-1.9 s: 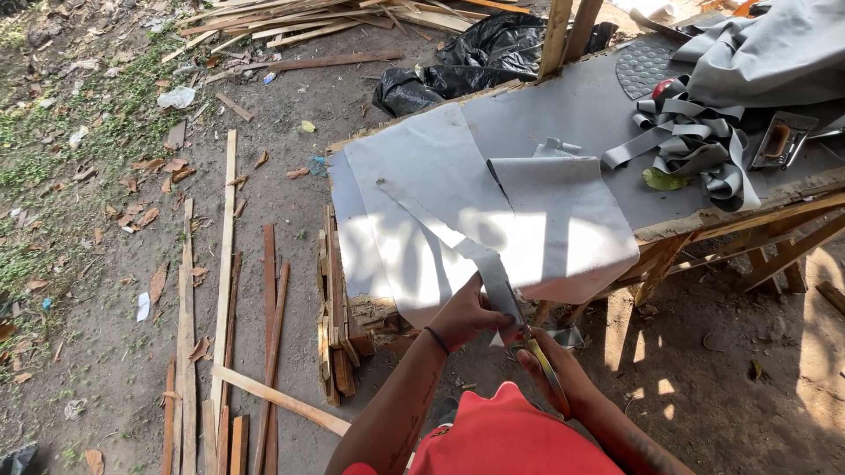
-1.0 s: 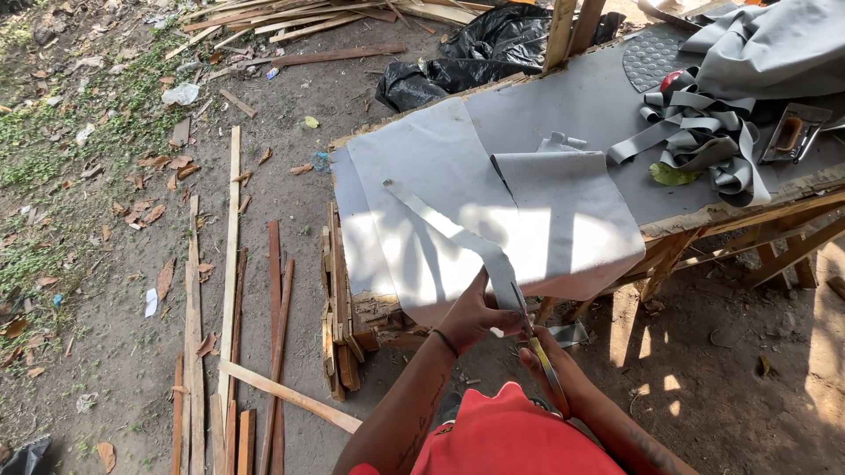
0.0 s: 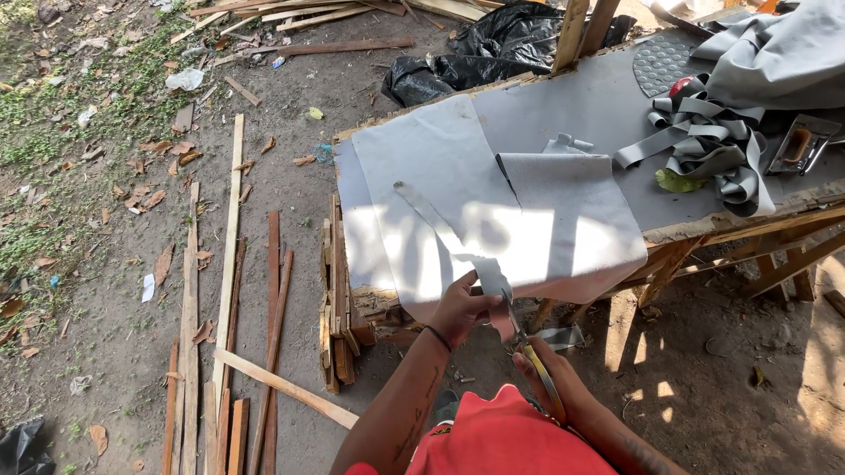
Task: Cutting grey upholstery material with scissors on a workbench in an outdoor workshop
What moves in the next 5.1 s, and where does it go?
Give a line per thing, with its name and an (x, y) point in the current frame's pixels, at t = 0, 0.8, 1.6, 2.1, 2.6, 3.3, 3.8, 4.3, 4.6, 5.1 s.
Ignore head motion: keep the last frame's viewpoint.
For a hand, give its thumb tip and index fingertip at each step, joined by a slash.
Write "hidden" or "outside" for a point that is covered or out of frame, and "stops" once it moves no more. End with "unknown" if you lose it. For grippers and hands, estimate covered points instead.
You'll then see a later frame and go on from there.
grey upholstery strip: (481, 263) (481, 263) (481, 269) (485, 276) (484, 285) (476, 284) (485, 288) (495, 297) (492, 280) (508, 291)
left hand: (501, 300)/(495, 276) (518, 331)/(508, 289) (504, 326)/(500, 287) (507, 339)/(502, 302) (510, 354)/(506, 317) (492, 317)/(486, 283) (501, 325)/(496, 287) (515, 336)/(507, 301) (504, 312)/(490, 269) (523, 329)/(513, 277)

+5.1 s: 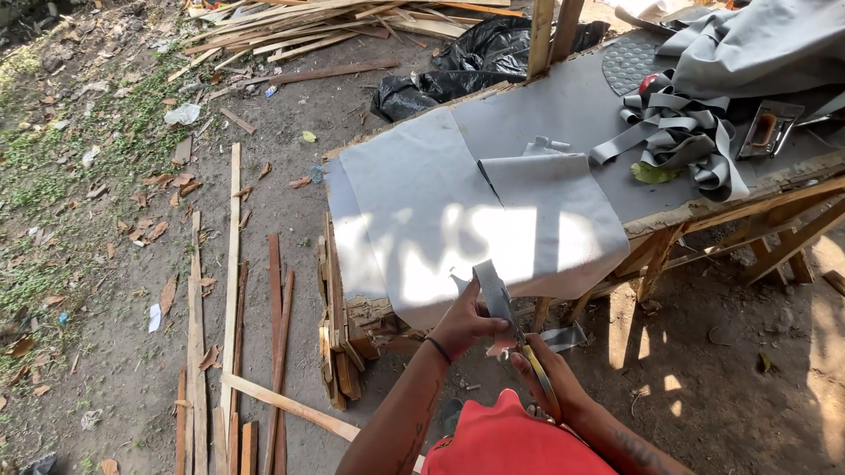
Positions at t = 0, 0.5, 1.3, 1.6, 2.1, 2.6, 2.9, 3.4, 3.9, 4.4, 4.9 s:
grey upholstery strip: (492, 290) (504, 296) (507, 287) (513, 296) (500, 286) (494, 292) (500, 295) (497, 288) (507, 297) (510, 312) (506, 294)
left hand: (508, 326)/(498, 277) (516, 334)/(511, 289) (516, 317)/(508, 264) (523, 330)/(518, 278) (508, 311)/(499, 258) (499, 315)/(496, 263) (505, 325)/(505, 271) (504, 309)/(498, 261) (515, 323)/(508, 270) (522, 327)/(516, 285) (510, 315)/(507, 270)
right hand: (513, 354)/(514, 357) (518, 347)/(518, 346) (521, 348)/(527, 350) (523, 342)/(523, 336) (518, 347)/(519, 344) (512, 347)/(518, 350) (513, 339)/(515, 337) (513, 343)/(519, 345) stops

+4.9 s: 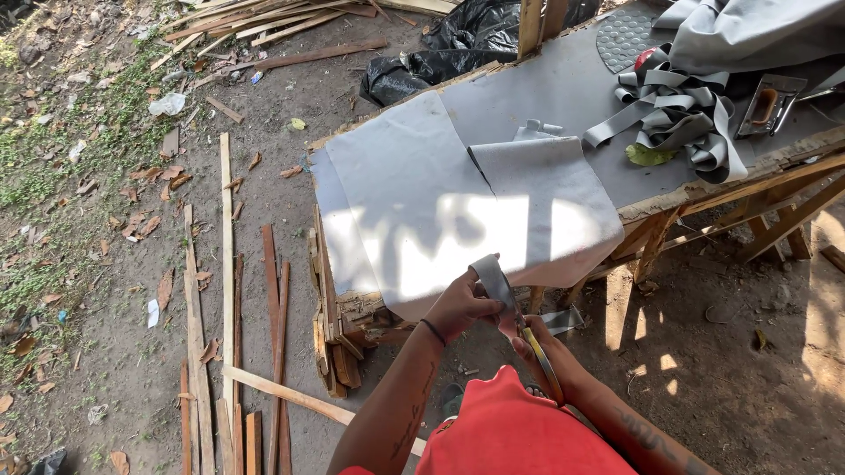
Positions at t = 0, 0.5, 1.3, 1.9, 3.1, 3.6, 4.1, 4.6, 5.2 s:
yellow-handled scissors: (531, 336) (528, 335) (523, 334) (522, 336) (500, 339) (480, 334) (502, 320) (615, 223) (764, 2)
grey upholstery strip: (496, 285) (497, 293) (490, 283) (493, 294) (451, 287) (447, 297) (465, 297) (537, 225) (704, 80)
left hand: (501, 307)/(498, 260) (500, 320)/(506, 267) (499, 308)/(499, 263) (500, 324)/(506, 292) (456, 288)/(458, 294) (442, 302)/(439, 311) (468, 303)/(475, 303) (430, 186)/(431, 178) (493, 301)/(499, 306)
right hand: (514, 338)/(516, 337) (513, 340)/(515, 335) (509, 336)/(511, 335) (507, 337)/(507, 337) (486, 346)/(485, 344) (467, 344)/(471, 340) (468, 345)/(493, 306) (594, 249)/(599, 228) (721, 18)/(725, 20)

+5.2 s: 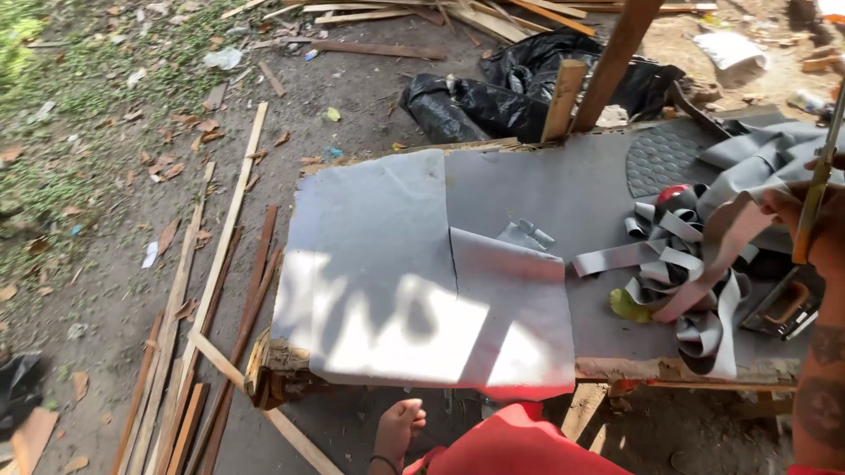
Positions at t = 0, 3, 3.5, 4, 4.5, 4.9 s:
yellow-handled scissors: (815, 191) hidden (342, 357) (336, 365) (344, 357) (345, 350)
grey upholstery sheet: (429, 284) (424, 243) (414, 236) (409, 237) (411, 243) (427, 247)
left hand: (417, 401)/(422, 408) (346, 318)/(328, 331) (337, 322)/(339, 332) (332, 321)/(328, 330) (331, 334)/(336, 336) (340, 344)/(338, 348)

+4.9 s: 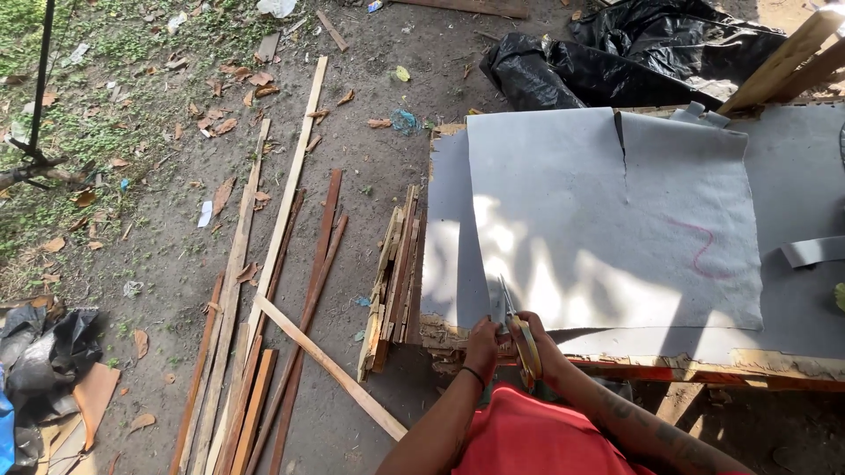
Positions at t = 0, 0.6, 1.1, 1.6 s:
yellow-handled scissors: (519, 330) (514, 302) (510, 276) (503, 267)
left hand: (498, 322)/(492, 326) (499, 334)/(502, 335) (501, 341)/(508, 343) (495, 364)/(502, 360)
right hand: (512, 322)/(510, 319) (507, 286)/(505, 290) (502, 261)/(503, 268) (497, 251)/(493, 255)

